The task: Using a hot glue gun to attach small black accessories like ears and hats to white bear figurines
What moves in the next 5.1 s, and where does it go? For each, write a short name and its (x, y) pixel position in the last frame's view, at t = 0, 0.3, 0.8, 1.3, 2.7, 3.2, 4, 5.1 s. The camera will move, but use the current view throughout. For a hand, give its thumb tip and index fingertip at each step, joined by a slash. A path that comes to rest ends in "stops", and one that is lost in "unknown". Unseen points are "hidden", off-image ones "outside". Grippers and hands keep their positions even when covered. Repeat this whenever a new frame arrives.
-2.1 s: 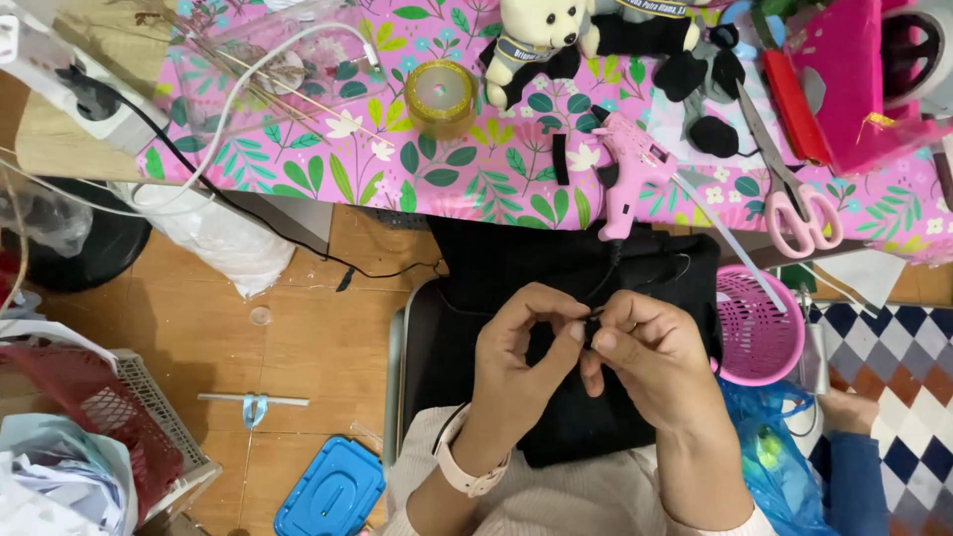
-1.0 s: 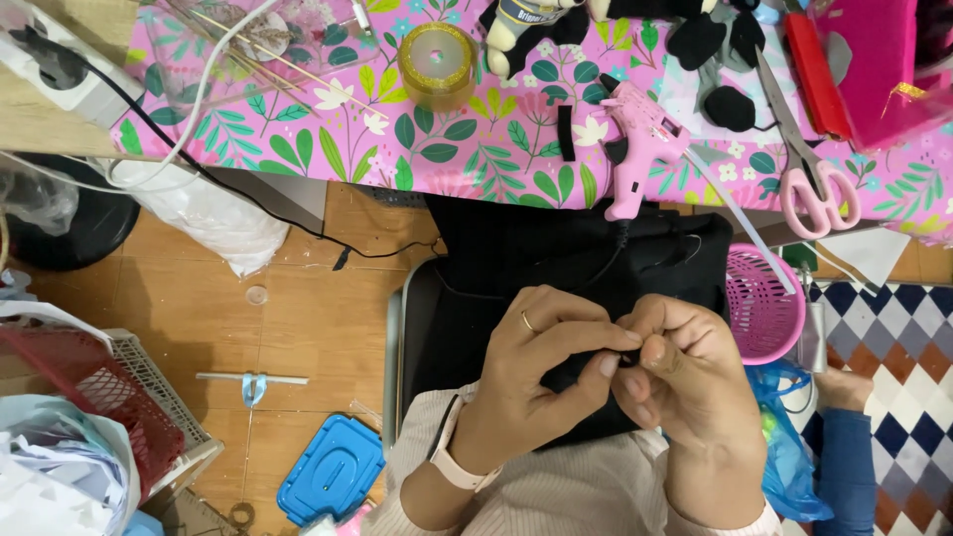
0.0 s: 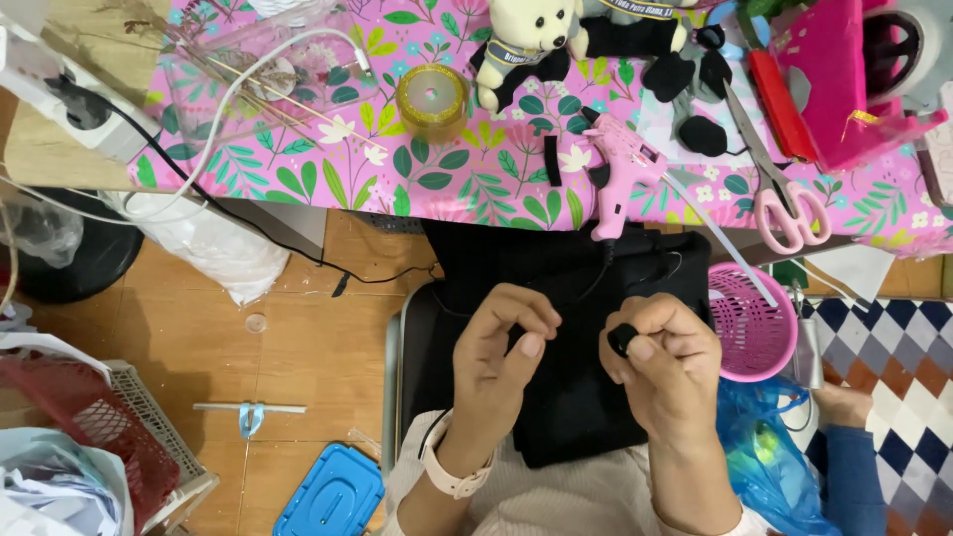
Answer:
pink hot glue gun: (622, 161) (622, 161) (622, 161) (622, 161) (622, 161) (622, 161) (622, 161) (673, 335)
small black felt ring: (622, 339) (587, 318) (586, 316) (561, 341) (591, 274) (671, 110) (637, 109) (637, 109)
black felt strip: (552, 161) (552, 161) (552, 161) (552, 161) (552, 161) (552, 161) (562, 161) (559, 273)
left hand: (538, 327)/(545, 335) (579, 336)/(576, 336) (580, 327)/(578, 329) (553, 345)/(558, 353) (560, 269)/(577, 276) (561, 171)/(552, 155) (568, 154)/(561, 145) (550, 273)/(557, 264)
right hand: (632, 336)/(627, 345) (598, 328)/(602, 331) (597, 340)/(610, 313) (675, 355)/(664, 348) (614, 284)/(617, 280) (677, 110)/(682, 108) (689, 89)/(694, 85) (632, 380)/(622, 338)

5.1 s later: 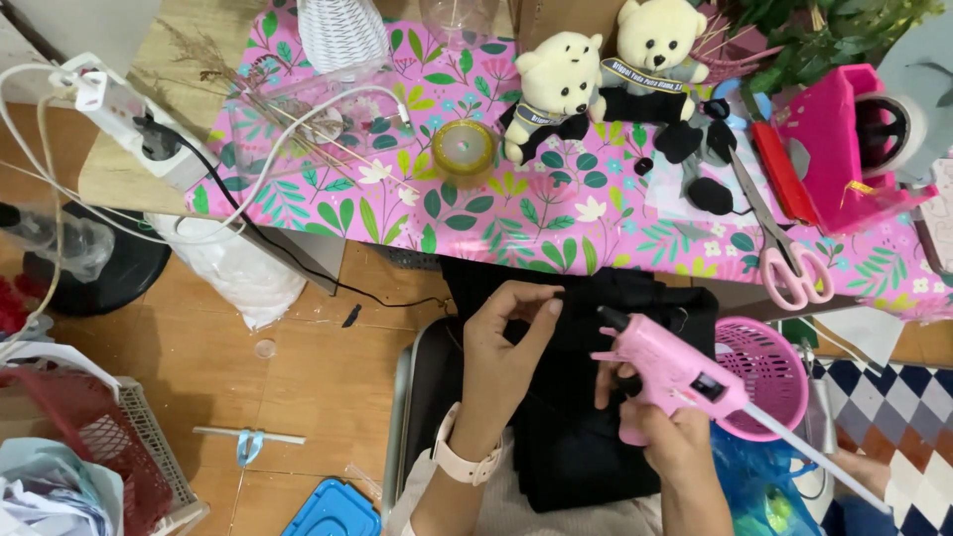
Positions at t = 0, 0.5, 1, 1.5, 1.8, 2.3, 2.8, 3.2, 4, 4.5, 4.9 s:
pink hot glue gun: (670, 372) (650, 378) (649, 375) (641, 307) (601, 215) (595, 209) stops
black felt strip: (563, 304) (571, 320) (571, 319) (557, 319) (538, 308) (545, 313) (574, 338) (582, 345) (602, 365) (678, 389) (667, 410)
left hand: (555, 303)/(562, 296) (564, 317)/(569, 307) (560, 318)/(567, 307) (549, 320)/(554, 309) (532, 312)/(537, 293) (539, 312)/(542, 299) (565, 328)/(569, 315) (572, 337)/(579, 329) (596, 360)/(606, 349) (670, 380)/(689, 378) (659, 409)/(682, 397)
right hand: (630, 414)/(621, 372) (605, 404)/(604, 395) (609, 408)/(607, 394) (604, 339)/(607, 353) (576, 248)/(586, 247) (595, 239)/(611, 242) (576, 354)/(575, 348) (589, 349)/(593, 362) (608, 367)/(614, 386) (692, 389)/(684, 407) (686, 405)/(670, 417)

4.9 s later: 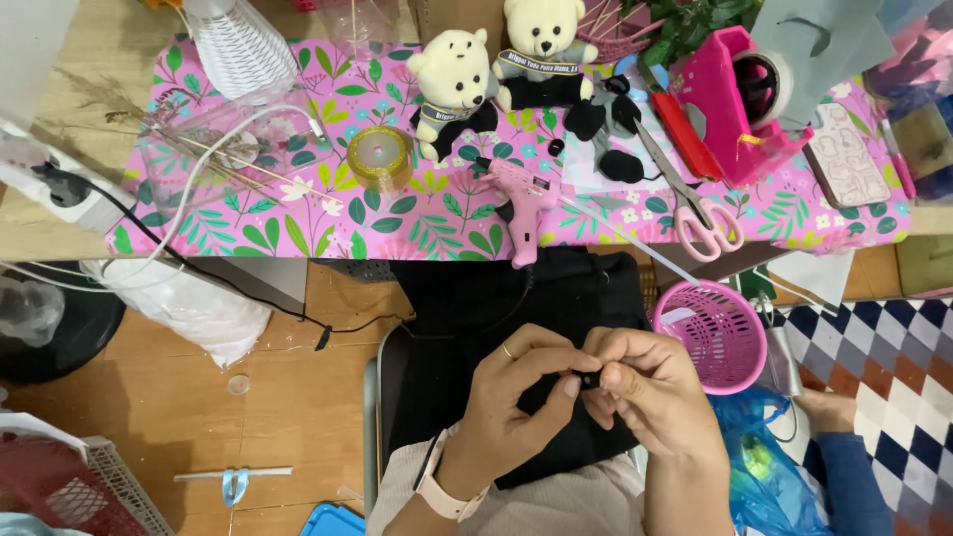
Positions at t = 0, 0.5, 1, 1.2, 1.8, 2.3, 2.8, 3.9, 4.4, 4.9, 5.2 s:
pink hot glue gun: (526, 194) (526, 194) (526, 194) (526, 194) (526, 194) (526, 194) (526, 194) (603, 345) (599, 355) stops
black felt strip: (588, 377) (591, 358) (565, 350) (560, 352) (512, 323) (490, 301) (506, 162) (489, 292) stops
left hand: (575, 376)/(594, 361) (576, 388)/(594, 343) (555, 361)/(557, 356) (552, 356)/(555, 351) (512, 325)/(515, 335) (483, 306)/(487, 313) (506, 168)/(503, 163) (475, 295)/(484, 299) (481, 311)/(484, 312) stops
right hand: (604, 369)/(597, 383) (604, 349)/(607, 371) (575, 365)/(578, 364) (564, 368)/(568, 363) (597, 311)/(588, 313) (581, 267)/(577, 257) (573, 247)/(571, 242) (572, 383)/(546, 327) (570, 392)/(560, 378) (569, 392)/(561, 381) (568, 394)/(552, 364)

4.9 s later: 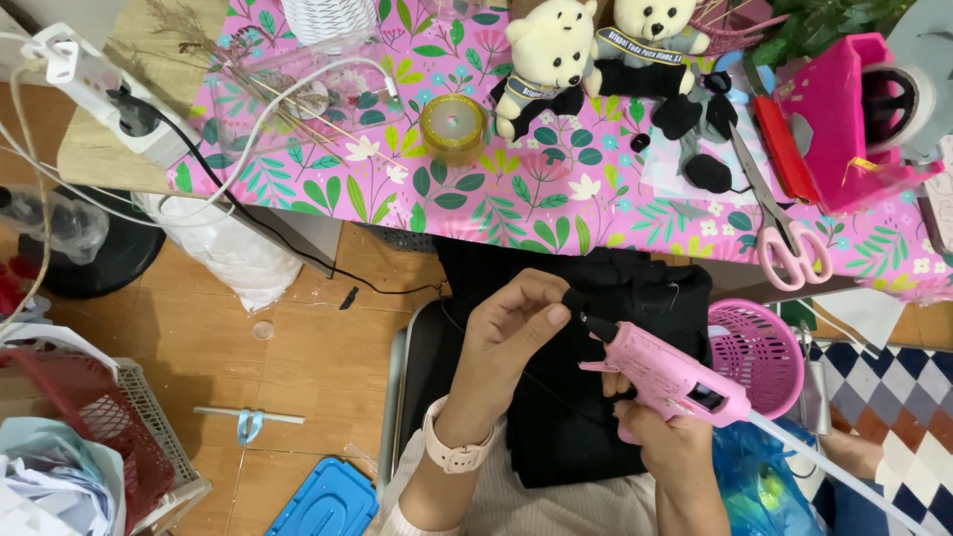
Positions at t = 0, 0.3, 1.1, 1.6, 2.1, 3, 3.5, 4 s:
pink hot glue gun: (667, 378) (667, 378) (670, 376) (671, 376) (674, 377) (673, 379) (650, 370) (598, 202)
black felt strip: (575, 302) (574, 304) (570, 309) (571, 315) (571, 319) (570, 313) (556, 312) (534, 319)
left hand: (564, 310)/(564, 310) (561, 309)/(564, 310) (557, 311)/(566, 315) (558, 316)/(570, 320) (558, 320)/(567, 323) (556, 315)/(555, 323) (543, 316)/(543, 312) (522, 321)/(521, 324)
right hand: (628, 408)/(623, 397) (623, 409)/(612, 375) (627, 406)/(627, 379) (629, 409)/(626, 396) (631, 407)/(629, 397) (634, 414)/(629, 406) (617, 401)/(610, 377) (587, 237)/(576, 232)

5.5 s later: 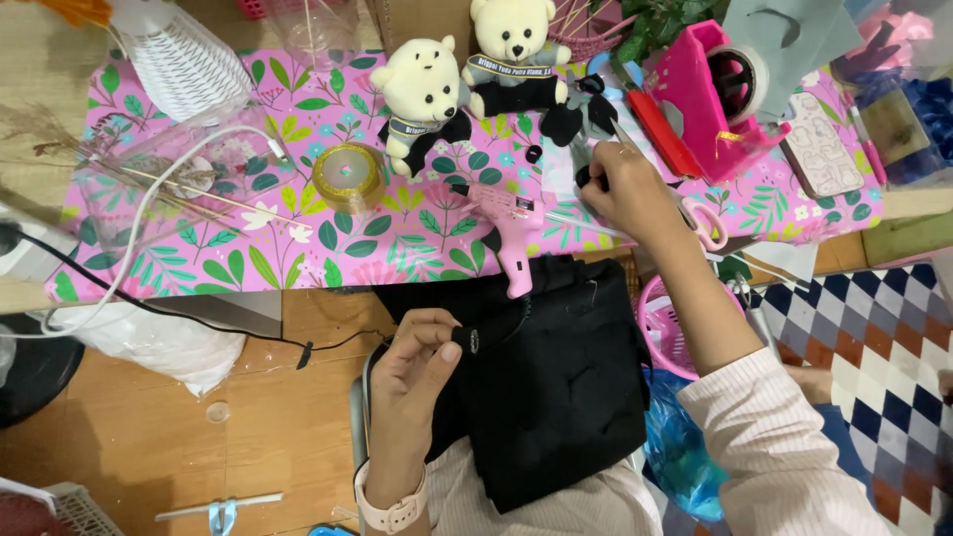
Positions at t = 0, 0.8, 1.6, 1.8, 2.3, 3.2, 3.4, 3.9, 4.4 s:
black felt strip: (466, 339) (529, 273) (542, 316) (526, 341) (575, 400) (585, 393) (585, 394) (559, 381) hidden
black felt circle: (593, 177) hidden (652, 275) (627, 359) (593, 384) (592, 384) (591, 384) (570, 371) (564, 376)
left hand: (456, 344)/(461, 347) (519, 274)/(517, 283) (531, 318)/(535, 319) (514, 347)/(517, 346) (565, 410)/(562, 410) (577, 402)/(573, 404) (581, 402)/(574, 402) (568, 391)/(555, 393) (557, 392)/(550, 394)
right hand: (593, 188)/(601, 179) (782, 136)/(838, 118) (663, 272)/(671, 239) (628, 342)/(623, 320) (616, 367)/(609, 346) (617, 376)/(620, 349) (617, 377)/(620, 352) (638, 392)/(611, 344) (611, 435)/(578, 349)

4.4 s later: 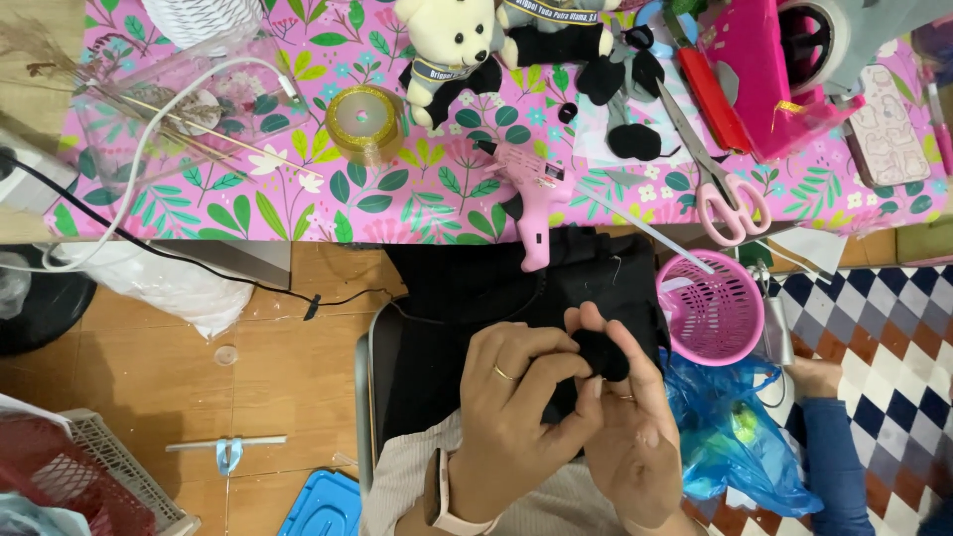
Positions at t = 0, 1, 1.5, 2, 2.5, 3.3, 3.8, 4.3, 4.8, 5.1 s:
black felt circle: (600, 354) (588, 344) (565, 306) (551, 314) (547, 329) (512, 284) (506, 269) (515, 263) stops
black felt circle: (634, 141) (634, 141) (634, 141) (634, 141) (634, 141) (639, 142) (692, 94) (656, 74) (631, 128) (629, 131)
black felt scrap: (600, 79) (600, 79) (600, 79) (600, 79) (600, 79) (600, 79) (621, 78) (586, 109) stops
left hand: (591, 371)/(582, 372) (582, 358)/(574, 360) (567, 328)/(548, 322) (514, 314)/(555, 315) (535, 309)/(555, 316) (488, 287)/(503, 257) (489, 284)/(505, 256) (499, 275)/(516, 255) (505, 274)/(520, 247) (505, 270)/(519, 244)
right hand: (645, 421)/(612, 325) (631, 393)/(601, 313) (584, 310)/(585, 288) (580, 313)/(588, 298) (574, 329)/(574, 325) (625, 149)/(637, 140) (711, 93)/(708, 85) (683, 91)/(682, 90) (636, 150)/(637, 142) (639, 152)/(644, 143)

